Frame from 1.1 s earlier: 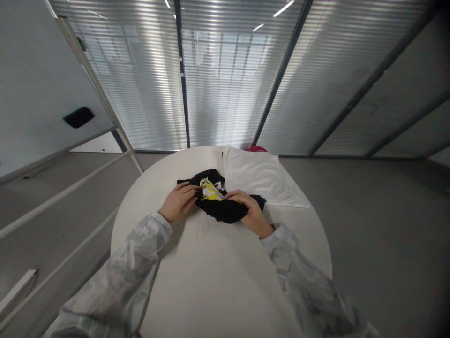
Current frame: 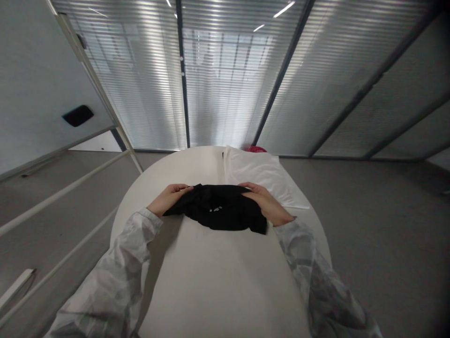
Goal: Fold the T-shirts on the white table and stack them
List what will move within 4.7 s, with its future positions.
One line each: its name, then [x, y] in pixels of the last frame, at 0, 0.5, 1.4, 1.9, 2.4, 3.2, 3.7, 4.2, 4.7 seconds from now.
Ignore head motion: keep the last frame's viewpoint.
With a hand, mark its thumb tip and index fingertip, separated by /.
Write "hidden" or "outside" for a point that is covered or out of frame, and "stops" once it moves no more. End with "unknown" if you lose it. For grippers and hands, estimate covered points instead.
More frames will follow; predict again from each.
black printed T-shirt: [218, 207] [219, 204] [209, 207] [208, 208] [199, 186] [204, 189] [206, 198] stops
left hand: [194, 187]/[193, 194] [190, 200]/[191, 204] [182, 208]/[177, 208] [190, 188]/[192, 181] [166, 151]/[163, 153] [180, 205]/[180, 203] [181, 215]/[179, 210] [169, 230]/[179, 211] [171, 230]/[179, 224]
right hand: [241, 194]/[236, 188] [243, 179]/[241, 182] [236, 175]/[235, 175] [235, 183]/[234, 179] [232, 150]/[236, 144] [225, 204]/[219, 207] [246, 200]/[240, 196] [228, 224]/[222, 226] [222, 226]/[214, 220]

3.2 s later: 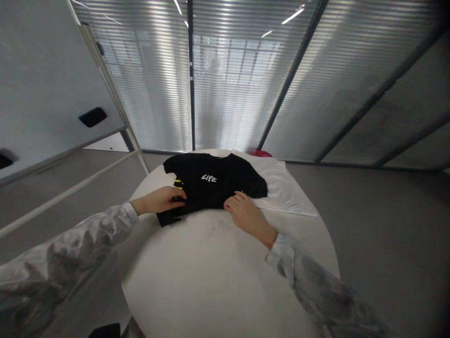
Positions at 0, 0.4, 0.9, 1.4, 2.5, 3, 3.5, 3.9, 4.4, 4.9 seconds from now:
black printed T-shirt: [209, 191] [211, 200] [210, 201] [209, 201] [211, 233] [214, 224] [217, 218] [216, 218] [213, 222] [212, 227]
left hand: [186, 205]/[185, 204] [186, 215]/[185, 210] [174, 230]/[184, 212] [176, 229]/[183, 224] [173, 173]/[162, 172] [170, 151]/[167, 154] [176, 161]/[170, 156] [190, 219]/[190, 208] [155, 231]/[151, 229] [172, 238]/[172, 233]
right hand: [229, 206]/[223, 210] [251, 203]/[245, 199] [232, 227]/[226, 229] [226, 228]/[218, 222] [254, 175]/[260, 176] [267, 151]/[268, 152] [264, 165]/[267, 158] [233, 220]/[228, 215] [239, 282]/[223, 239] [243, 279]/[227, 246]

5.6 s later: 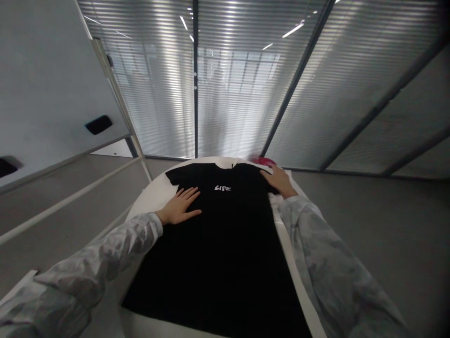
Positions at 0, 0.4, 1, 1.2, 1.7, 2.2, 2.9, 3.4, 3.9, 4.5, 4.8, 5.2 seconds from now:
black printed T-shirt: [218, 240] [217, 237] [218, 235] [219, 234] [216, 228] [217, 226] [217, 229] [217, 230] [216, 231] [214, 232] [211, 232] [210, 231]
left hand: [200, 212]/[202, 192] [199, 209]/[200, 193] [199, 206]/[199, 195] [194, 193]/[194, 189] [193, 167]/[188, 165] [188, 157]/[186, 160] [178, 169]/[175, 169] [181, 167]/[173, 169] [180, 167]/[174, 169] [178, 165]/[176, 169] [178, 167]/[175, 169] [182, 160]/[182, 164]
right hand: [261, 171]/[267, 166] [250, 166]/[253, 166] [242, 165]/[246, 163] [242, 165]/[245, 165] [245, 161]/[245, 161] [244, 161]/[246, 158] [271, 173]/[273, 173] [267, 180]/[270, 175] [274, 179]/[275, 172] [226, 200]/[229, 188] [204, 181]/[209, 167] [206, 172]/[208, 169]

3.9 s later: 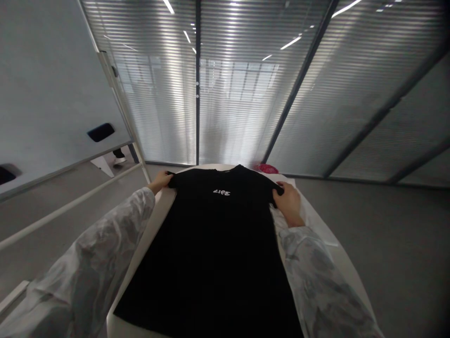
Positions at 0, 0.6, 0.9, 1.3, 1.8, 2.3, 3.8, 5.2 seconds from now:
black printed T-shirt: [217, 244] [214, 245] [211, 244] [208, 243] [210, 245] [204, 241] [205, 246] [219, 243]
left hand: [180, 175]/[174, 177] [179, 173]/[176, 177] [178, 175]/[175, 177] [182, 168]/[182, 172] [216, 204]/[217, 195] [194, 208]/[193, 197] [163, 233]/[161, 233] [198, 295]/[210, 267]
right hand: [277, 189]/[278, 182] [227, 211]/[230, 197] [204, 190]/[210, 176] [206, 180]/[209, 178] [216, 179]/[218, 183] [204, 178]/[209, 175] [217, 187]/[219, 185] [227, 172]/[230, 164]

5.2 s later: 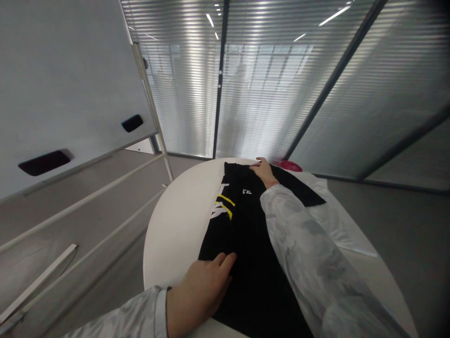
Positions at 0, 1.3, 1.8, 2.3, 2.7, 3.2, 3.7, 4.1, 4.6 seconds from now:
black printed T-shirt: [246, 237] [242, 246] [238, 243] [231, 231] [232, 233] [234, 237] [231, 236] [227, 235] [226, 236]
left hand: [226, 280]/[237, 257] [202, 220]/[195, 223] [224, 170]/[220, 173] [209, 162]/[208, 163] [229, 186]/[226, 174] [226, 191]/[223, 177] [225, 191]/[223, 179] [223, 186]/[222, 180] [225, 174]/[219, 172]
right hand: [251, 168]/[255, 159] [209, 224]/[212, 201] [210, 228]/[213, 206] [207, 248]/[207, 217] [219, 255]/[219, 224] [271, 186]/[276, 179] [273, 169]/[275, 170] [236, 158]/[236, 154] [244, 214]/[244, 203]

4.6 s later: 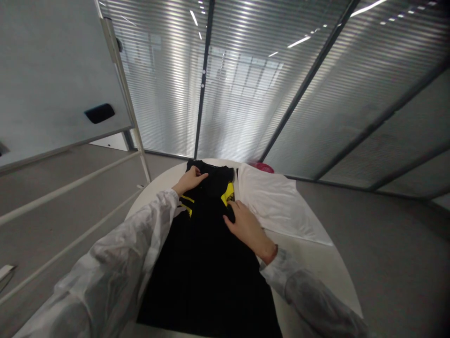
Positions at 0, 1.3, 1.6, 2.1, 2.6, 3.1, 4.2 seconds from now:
black printed T-shirt: [208, 239] [203, 239] stops
left hand: [207, 175]/[201, 173] [205, 176]/[199, 166] [205, 190]/[207, 184] [204, 187]/[205, 182] [204, 193]/[205, 184] [215, 207]/[204, 207] [215, 211]/[206, 208]
right hand: [227, 216]/[226, 205] [228, 263]/[229, 254] [231, 267]/[224, 259] [212, 291]/[205, 284] [223, 262]/[231, 268] [229, 317]/[228, 313] outside/[223, 323]

